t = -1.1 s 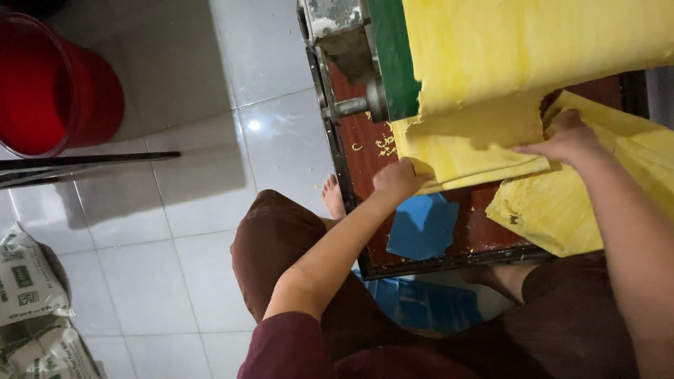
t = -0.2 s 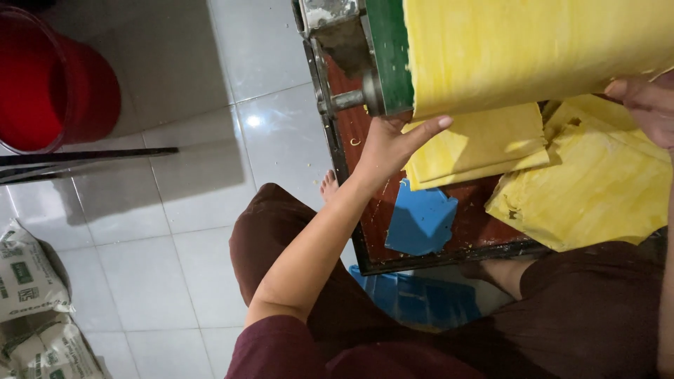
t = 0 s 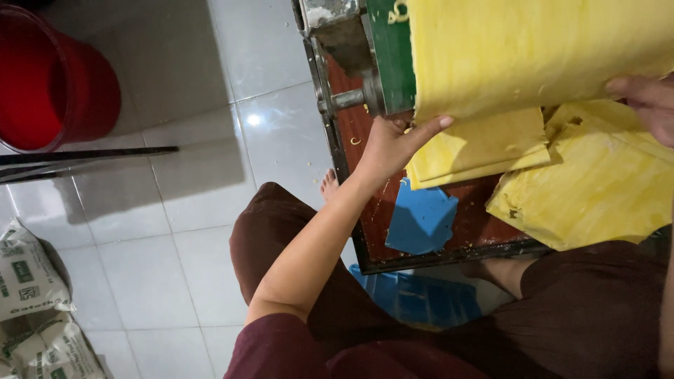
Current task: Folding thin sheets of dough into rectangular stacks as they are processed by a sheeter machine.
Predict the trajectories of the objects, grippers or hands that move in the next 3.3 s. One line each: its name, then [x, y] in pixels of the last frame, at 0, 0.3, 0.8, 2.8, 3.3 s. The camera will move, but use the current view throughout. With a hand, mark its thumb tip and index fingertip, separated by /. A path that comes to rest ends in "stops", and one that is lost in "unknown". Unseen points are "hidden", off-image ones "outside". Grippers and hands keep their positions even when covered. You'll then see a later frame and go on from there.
long yellow dough sheet: [505, 84] [506, 88] [511, 88] [526, 109] [486, 136]
left hand: [447, 125]/[407, 141] [444, 149]/[399, 154] [443, 175]/[417, 174] [464, 180]/[445, 199] [394, 120]/[412, 139]
right hand: [633, 97]/[610, 82] [611, 112]/[582, 108] [537, 148]/[549, 126] [670, 97]/[626, 89] [585, 79]/[592, 72]

